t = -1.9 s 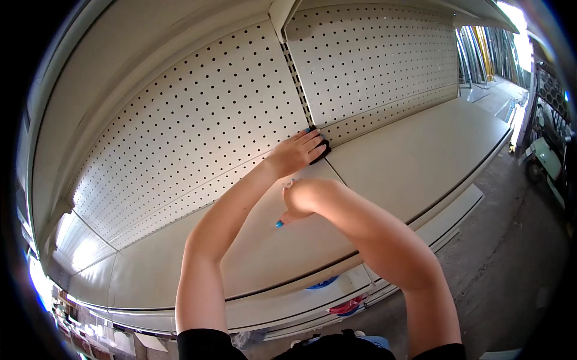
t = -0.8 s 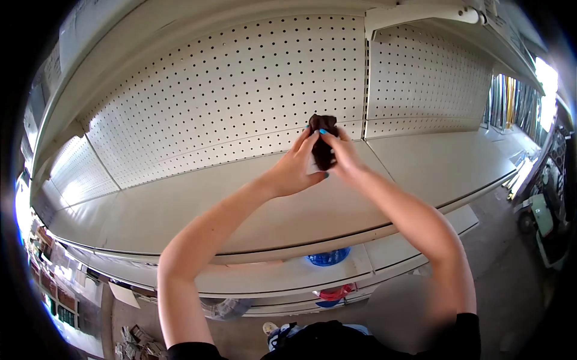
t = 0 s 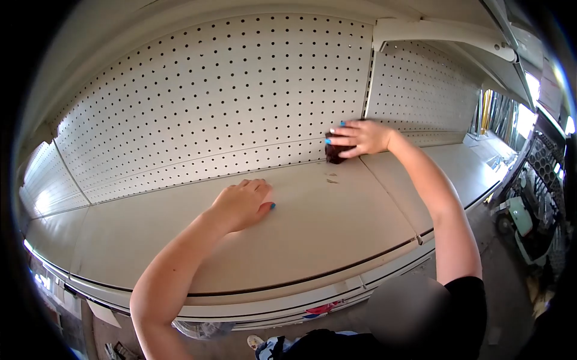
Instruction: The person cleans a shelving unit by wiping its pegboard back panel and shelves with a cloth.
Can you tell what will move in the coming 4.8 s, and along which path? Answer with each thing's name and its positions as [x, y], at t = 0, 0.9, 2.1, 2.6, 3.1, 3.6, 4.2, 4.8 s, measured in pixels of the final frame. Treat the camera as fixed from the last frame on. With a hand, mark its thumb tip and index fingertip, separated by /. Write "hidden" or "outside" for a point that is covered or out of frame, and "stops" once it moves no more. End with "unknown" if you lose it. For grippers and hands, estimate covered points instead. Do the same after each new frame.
dark cleaning cloth: [338, 146] [350, 68] [264, 143] [263, 123] [334, 61] [242, 146] [263, 108] [303, 70]
left hand: [267, 206]/[266, 189] [267, 207]/[267, 192] [265, 208]/[256, 195] [265, 208]/[257, 198] [265, 208]/[257, 199] [264, 208]/[253, 199] [267, 207]/[257, 199] [267, 211]/[256, 196]
right hand: [351, 147]/[343, 153] [344, 83]/[347, 65] [278, 151]/[266, 151] [273, 138]/[265, 128] [330, 75]/[326, 61] [253, 156]/[246, 155] [266, 120]/[257, 113] [300, 84]/[295, 67]

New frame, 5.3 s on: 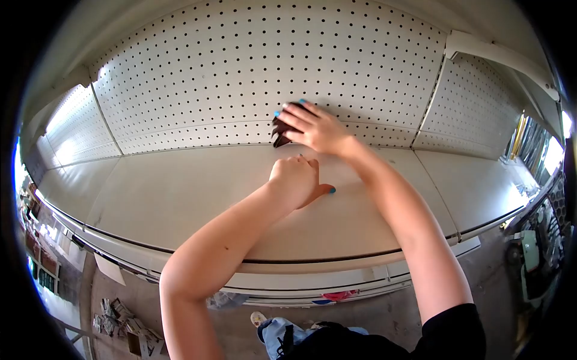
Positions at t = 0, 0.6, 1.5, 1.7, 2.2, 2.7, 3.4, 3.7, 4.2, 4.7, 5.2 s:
dark cleaning cloth: [287, 124] [283, 105] [250, 112] [246, 130] [321, 55] [239, 96] [199, 116] [196, 122] [260, 61] [189, 97] [200, 75]
left hand: [328, 191]/[300, 173] [330, 190]/[304, 170] [239, 192]/[249, 173] [230, 193]/[242, 173] [230, 193]/[242, 171] [229, 192]/[241, 171] [230, 192]/[241, 172] [231, 192]/[240, 172] [215, 133]/[223, 125] [185, 108]/[181, 89] [201, 79]/[202, 62]
right hand: [299, 132]/[290, 128] [296, 119]/[285, 108] [266, 121]/[250, 109] [258, 133]/[240, 127] [319, 69]/[327, 51] [255, 100]/[234, 91] [210, 125]/[194, 111] [208, 124]/[189, 117] [261, 75]/[267, 48] [229, 137]/[220, 107] [247, 127]/[242, 118]

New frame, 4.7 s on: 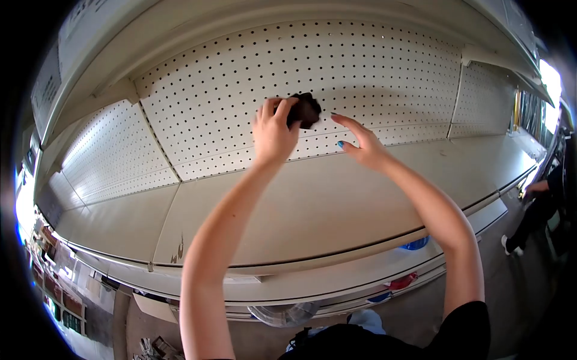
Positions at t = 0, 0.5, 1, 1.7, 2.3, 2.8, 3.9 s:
dark cleaning cloth: [302, 110] [298, 90] [315, 131] [318, 123] [286, 144] [215, 108] [350, 99]
left hand: [295, 120]/[294, 102] [297, 95]/[302, 78] [301, 141]/[316, 135] [311, 137]/[323, 125] [279, 156]/[296, 151] [226, 123]/[223, 103] [346, 114]/[357, 103]
right hand: [343, 144]/[333, 119] [350, 136]/[343, 128] [341, 157]/[337, 157] [335, 175]/[329, 171] [327, 175]/[321, 169] stops

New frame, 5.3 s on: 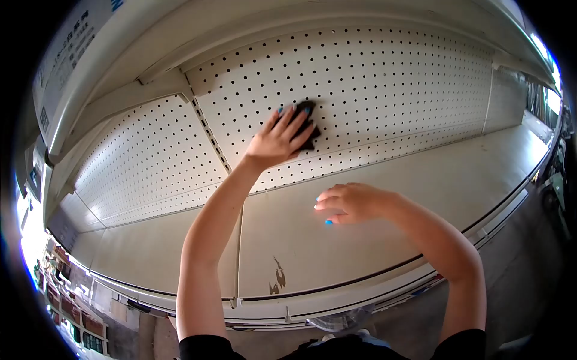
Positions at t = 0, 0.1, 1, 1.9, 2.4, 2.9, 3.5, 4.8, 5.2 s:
dark cleaning cloth: [304, 124] [309, 103] [341, 122] [310, 153] [254, 96] [282, 164] [262, 157] [225, 97] [222, 74]
left hand: [297, 151]/[312, 125] [306, 132]/[320, 103] [333, 140]/[348, 125] [306, 165]/[318, 157] [260, 117]/[264, 94] [276, 176]/[288, 171] [260, 168]/[267, 160] [239, 110]/[222, 88] [235, 82]/[216, 66]
right hand: [332, 221]/[320, 208] [333, 223]/[320, 210] [335, 224]/[323, 197] [334, 225]/[324, 197] [330, 226]/[319, 197] unknown

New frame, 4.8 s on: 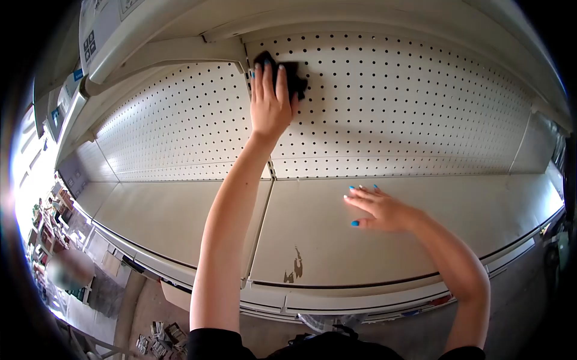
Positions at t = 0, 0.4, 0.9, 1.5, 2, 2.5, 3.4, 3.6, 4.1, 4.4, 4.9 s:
dark cleaning cloth: [281, 77] [283, 54] [292, 52] [291, 39] [343, 37] [287, 51] [334, 50] [295, 57] [413, 55] [412, 82] [371, 54]
left hand: [291, 93]/[281, 67] [295, 65]/[279, 44] [302, 67]/[293, 46] [301, 47]/[284, 29] [351, 53]/[350, 30] [298, 60]/[288, 39] [339, 71]/[343, 49] [300, 73]/[301, 51] [417, 75]/[426, 58] [407, 104]/[421, 90] [361, 75]/[380, 59]

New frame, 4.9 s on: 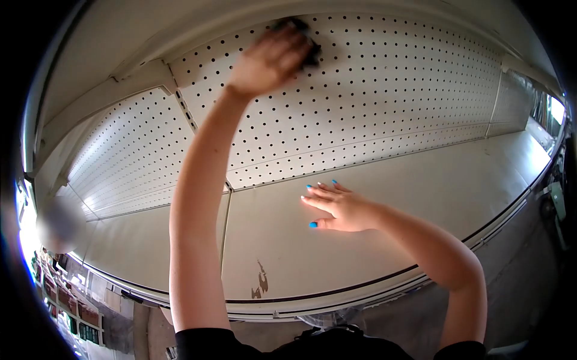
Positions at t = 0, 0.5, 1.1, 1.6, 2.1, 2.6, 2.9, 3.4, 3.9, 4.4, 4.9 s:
dark cleaning cloth: [298, 40] [326, 137] [240, 60] [287, 154] [194, 65] [276, 52] [298, 51] [391, 52] [391, 64] [377, 54] [342, 39]
left hand: [293, 66]/[309, 44] [322, 150]/[338, 143] [250, 76]/[253, 53] [282, 166]/[294, 162] [206, 67]/[187, 56] [280, 73]/[282, 39] [304, 65]/[283, 36] [388, 65]/[383, 39] [317, 76]/[320, 52] [306, 72]/[319, 48] [302, 69]/[309, 51]

